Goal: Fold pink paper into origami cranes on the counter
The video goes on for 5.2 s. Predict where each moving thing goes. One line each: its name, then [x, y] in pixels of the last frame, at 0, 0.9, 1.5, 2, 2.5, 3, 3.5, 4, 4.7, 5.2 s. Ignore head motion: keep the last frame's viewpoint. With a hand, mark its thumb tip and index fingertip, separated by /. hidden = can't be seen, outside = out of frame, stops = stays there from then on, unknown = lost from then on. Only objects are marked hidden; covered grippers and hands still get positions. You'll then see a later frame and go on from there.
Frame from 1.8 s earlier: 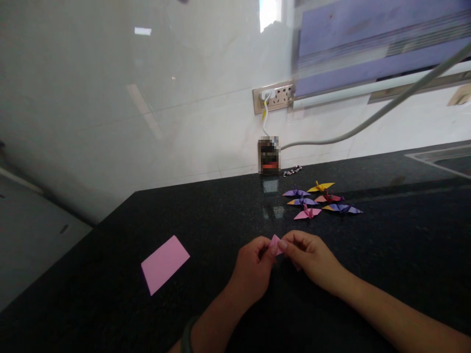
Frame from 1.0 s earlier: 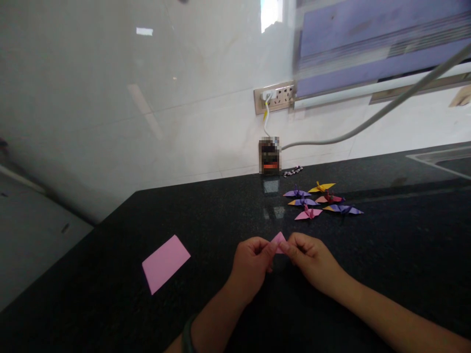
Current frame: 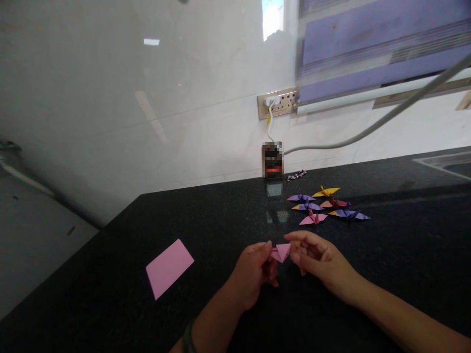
folded pink origami paper: [283, 252] [286, 256] [288, 260] [287, 263] [291, 271] [290, 263] [287, 254] [289, 264] [291, 269] [285, 265]
left hand: [272, 242]/[277, 262] [286, 254]/[286, 251] [288, 254]/[285, 252] [286, 257]/[282, 251] [287, 258]/[283, 257] [287, 254]/[290, 260] [289, 256]/[288, 253] [288, 257]/[289, 260] [290, 259]/[287, 268] [283, 250]/[281, 262]
right hand: [291, 254]/[285, 242] [291, 249]/[287, 256] [289, 253]/[286, 258] [288, 255]/[286, 257] [289, 256]/[290, 257] [295, 256]/[289, 256] [290, 254]/[287, 256] [291, 254]/[294, 265] [288, 265]/[293, 275] [287, 254]/[289, 270]

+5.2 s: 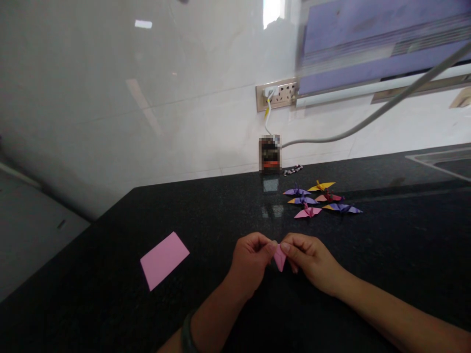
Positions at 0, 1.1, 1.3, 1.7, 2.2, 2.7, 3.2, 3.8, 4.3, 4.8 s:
folded pink origami paper: [280, 256] [282, 244] [277, 245] [274, 249] [274, 250] [277, 240] [277, 239] [279, 240] [278, 240] [280, 235]
left hand: [278, 242]/[275, 253] [283, 248]/[283, 255] [268, 233]/[269, 245] [270, 235]/[272, 242] [269, 234]/[272, 243] [278, 243]/[278, 239] [274, 240]/[273, 238] [275, 242]/[275, 241] [276, 243]/[275, 243] [278, 248]/[272, 229]
right hand: [282, 245]/[283, 260] [286, 238]/[287, 250] [284, 243]/[290, 258] [282, 246]/[281, 250] [282, 254]/[280, 250] [284, 247]/[280, 242] [282, 250]/[276, 240] [280, 250]/[277, 238] [287, 238]/[282, 248] [286, 236]/[289, 249]

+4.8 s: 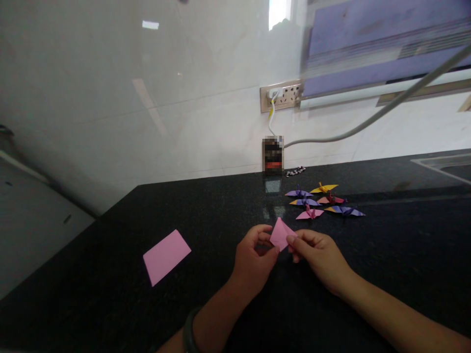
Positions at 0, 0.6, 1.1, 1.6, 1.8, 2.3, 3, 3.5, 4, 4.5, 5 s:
folded pink origami paper: [281, 235] [278, 240] [276, 242] [277, 245] [277, 245] [277, 245] [283, 251] [287, 245] [286, 250] stops
left hand: [279, 248]/[274, 230] [270, 234]/[273, 244] [270, 235]/[271, 239] [271, 236]/[270, 241] [271, 236]/[271, 241] [270, 236]/[271, 240] [276, 240]/[279, 244] [277, 242]/[279, 248] [275, 241]/[278, 249] [279, 245]/[275, 236] [289, 263]/[284, 233]
right hand: [287, 237]/[289, 250] [285, 244]/[289, 256] [290, 238]/[283, 241] [289, 240]/[284, 245] [289, 240]/[285, 247] [288, 241]/[283, 246] [288, 249]/[278, 234] [286, 251]/[282, 239] [283, 253]/[281, 250] [290, 249]/[290, 240] [293, 250]/[286, 241]

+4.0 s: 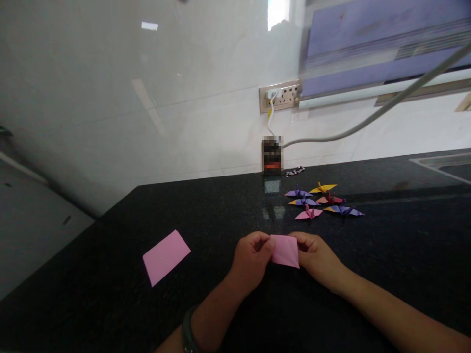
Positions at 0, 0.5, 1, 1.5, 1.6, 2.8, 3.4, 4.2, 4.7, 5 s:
folded pink origami paper: [285, 250] [288, 252] [287, 250] [283, 250] [283, 252] [279, 252] [294, 246] stops
left hand: [274, 241]/[277, 249] [278, 245]/[274, 236] [288, 263]/[283, 233] [281, 251]/[282, 236] [280, 248]/[283, 238] [281, 257]/[280, 247] [284, 255]/[287, 238] [280, 246]/[287, 244] [281, 245]/[287, 249] [285, 246]/[286, 248]
right hand: [282, 253]/[280, 250] [289, 249]/[289, 240] [292, 250]/[285, 241] [289, 249]/[280, 243] [287, 247]/[280, 245] [283, 251]/[280, 245] [289, 247]/[287, 241] [287, 247]/[284, 242] [287, 241]/[290, 249] [286, 241]/[289, 249]

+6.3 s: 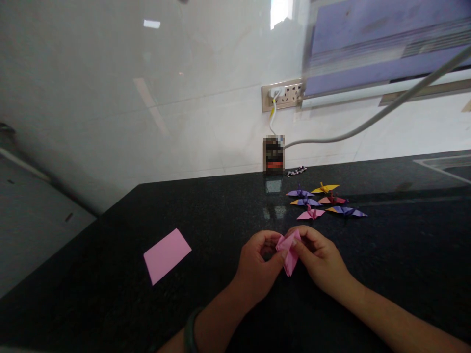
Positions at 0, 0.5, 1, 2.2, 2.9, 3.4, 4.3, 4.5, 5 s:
folded pink origami paper: [289, 251] [290, 250] [291, 252] [292, 253] [289, 253] [291, 256] [288, 257] [290, 259] [290, 264]
left hand: [286, 252]/[284, 240] [286, 250]/[290, 244] [286, 253]/[294, 248] [289, 253]/[294, 248] [285, 247]/[288, 245] [287, 248]/[292, 247] [282, 242]/[292, 251] [286, 246]/[293, 250] [288, 249]/[295, 253]

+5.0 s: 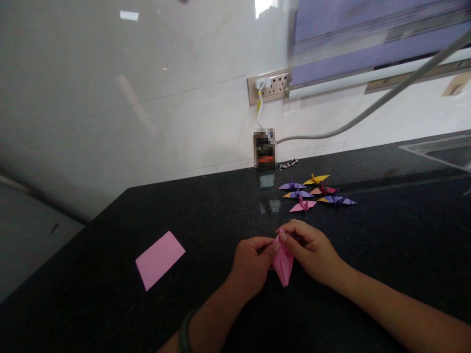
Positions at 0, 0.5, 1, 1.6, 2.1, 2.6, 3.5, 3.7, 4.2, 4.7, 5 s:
folded pink origami paper: [283, 258] [283, 260] [283, 259] [284, 262] [285, 263] [285, 263] [272, 243] [264, 238] [272, 249] [275, 251] [275, 251]
left hand: [280, 243]/[287, 247] [282, 244]/[289, 249] [280, 244]/[287, 249] [282, 246]/[288, 252] [283, 247]/[288, 253] [283, 247]/[288, 254] [271, 245]/[267, 226] [263, 237]/[260, 223] [270, 243]/[276, 241] [273, 244]/[279, 243] [273, 244]/[279, 242]
right hand: [283, 235]/[278, 240] [285, 234]/[280, 241] [286, 233]/[278, 236] [279, 240]/[279, 247] [279, 240]/[278, 247] [280, 240]/[278, 248] [282, 234]/[281, 237] [277, 240]/[279, 243] [278, 241]/[280, 253] [282, 243]/[283, 255] [282, 244]/[285, 256]

